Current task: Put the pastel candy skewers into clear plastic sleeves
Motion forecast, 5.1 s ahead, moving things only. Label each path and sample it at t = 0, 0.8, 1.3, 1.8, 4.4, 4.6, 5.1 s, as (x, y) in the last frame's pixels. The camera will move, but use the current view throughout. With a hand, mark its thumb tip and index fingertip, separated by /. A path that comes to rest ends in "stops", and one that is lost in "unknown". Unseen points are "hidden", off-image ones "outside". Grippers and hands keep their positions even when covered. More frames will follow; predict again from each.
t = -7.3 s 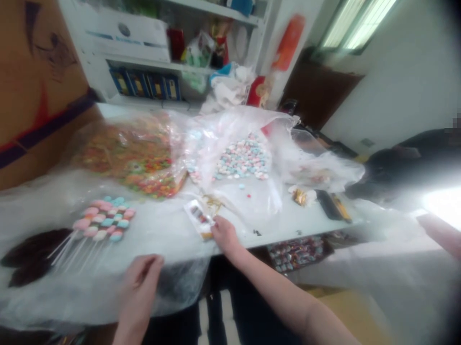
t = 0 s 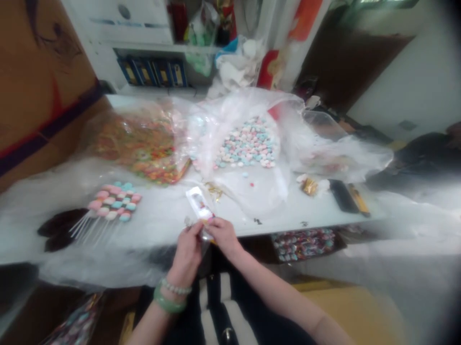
pastel candy skewer: hidden hidden hidden hidden (77, 320) (117, 272) (168, 251)
clear printed plastic sleeve: (202, 233) (168, 252) (145, 266) (136, 267) outside (118, 302) (124, 265)

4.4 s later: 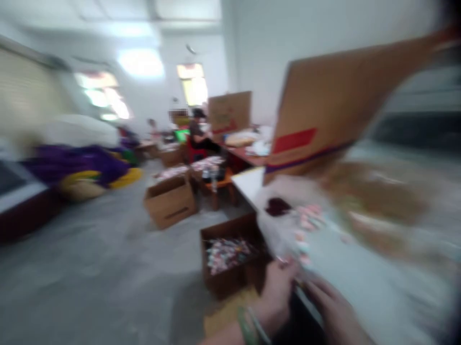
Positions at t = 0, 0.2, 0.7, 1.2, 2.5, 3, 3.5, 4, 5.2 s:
pastel candy skewer: (303, 251) (332, 255) (373, 293) (353, 290) (440, 310) (400, 293) (387, 302) (392, 313) (449, 329)
clear printed plastic sleeve: (291, 269) (316, 270) (314, 251) (318, 253) (353, 226) (355, 245) (350, 262) (374, 289) (375, 293)
left hand: (310, 265)/(302, 267) (329, 271)/(325, 271) (314, 251)/(316, 252) (317, 252)/(321, 253) (353, 228)/(354, 228) (372, 248)/(371, 244) (381, 270)/(376, 266) (409, 294)/(390, 283) (414, 298)/(421, 309)
right hand: (306, 282)/(305, 284) (337, 288)/(335, 293) outside outside (450, 340)/outside outside outside outside (423, 337)/(430, 344)

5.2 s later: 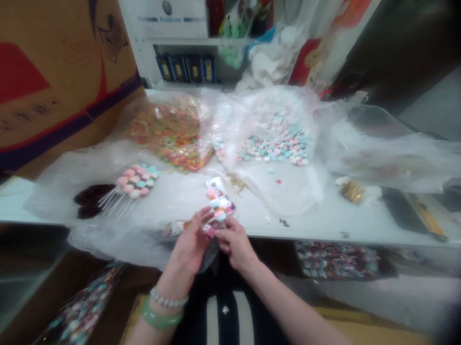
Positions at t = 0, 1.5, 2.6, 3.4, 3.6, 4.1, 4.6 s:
pastel candy skewer: (219, 210) (226, 202) (206, 225) (206, 229) (205, 229) (204, 230) (201, 233)
clear printed plastic sleeve: (189, 228) (209, 218) (171, 214) (178, 209) stops
left hand: (202, 209)/(210, 209) (216, 220)/(215, 222) (176, 213)/(173, 214) (191, 215)/(191, 216) (195, 217)/(196, 218) (194, 217)/(197, 215) (185, 212)/(201, 219)
right hand: (213, 230)/(219, 226) (224, 223)/(230, 221) (228, 238)/(219, 242) (223, 242)/(215, 246) (220, 242)/(217, 248) (217, 247)/(219, 246) (216, 246)/(218, 252)

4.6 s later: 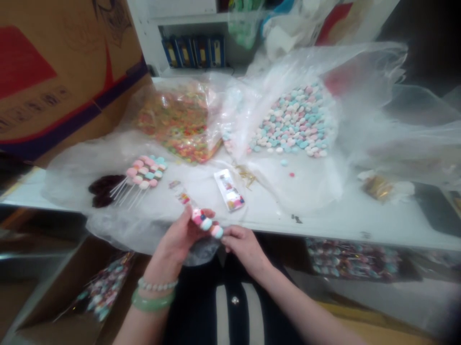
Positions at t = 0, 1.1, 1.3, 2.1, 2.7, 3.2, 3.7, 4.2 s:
clear printed plastic sleeve: (187, 201) (193, 206) (193, 205) (189, 210) (195, 204) (197, 207) (191, 210) (193, 209)
left hand: (192, 204)/(209, 212) (208, 211)/(209, 213) (207, 209)/(210, 212) (201, 212)/(204, 212) (207, 209)/(210, 212) (204, 213)/(207, 210) (199, 214)/(205, 215) (205, 212)/(209, 213)

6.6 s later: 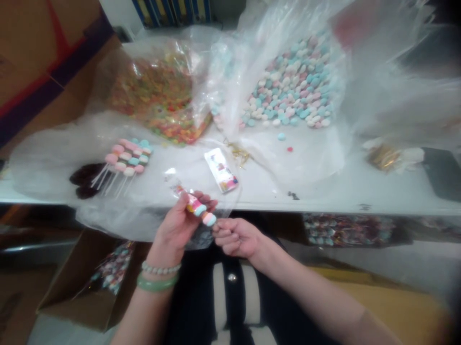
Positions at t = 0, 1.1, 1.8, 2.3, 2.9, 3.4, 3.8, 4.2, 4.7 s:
pastel candy skewer: (202, 213) (204, 212) (206, 205) (205, 207) (206, 203) (203, 205) (206, 204) stops
left hand: (187, 189)/(198, 195) (189, 189)/(201, 195) (191, 186)/(201, 190) (203, 191)/(207, 197) (187, 184)/(192, 191) (182, 186)/(189, 190) (193, 185)/(197, 190) (191, 184)/(198, 193) (183, 182)/(196, 190)
right hand: (215, 227)/(221, 227) (218, 226)/(215, 232) (218, 218)/(215, 225) (219, 217)/(216, 222) (220, 214)/(220, 215) stops

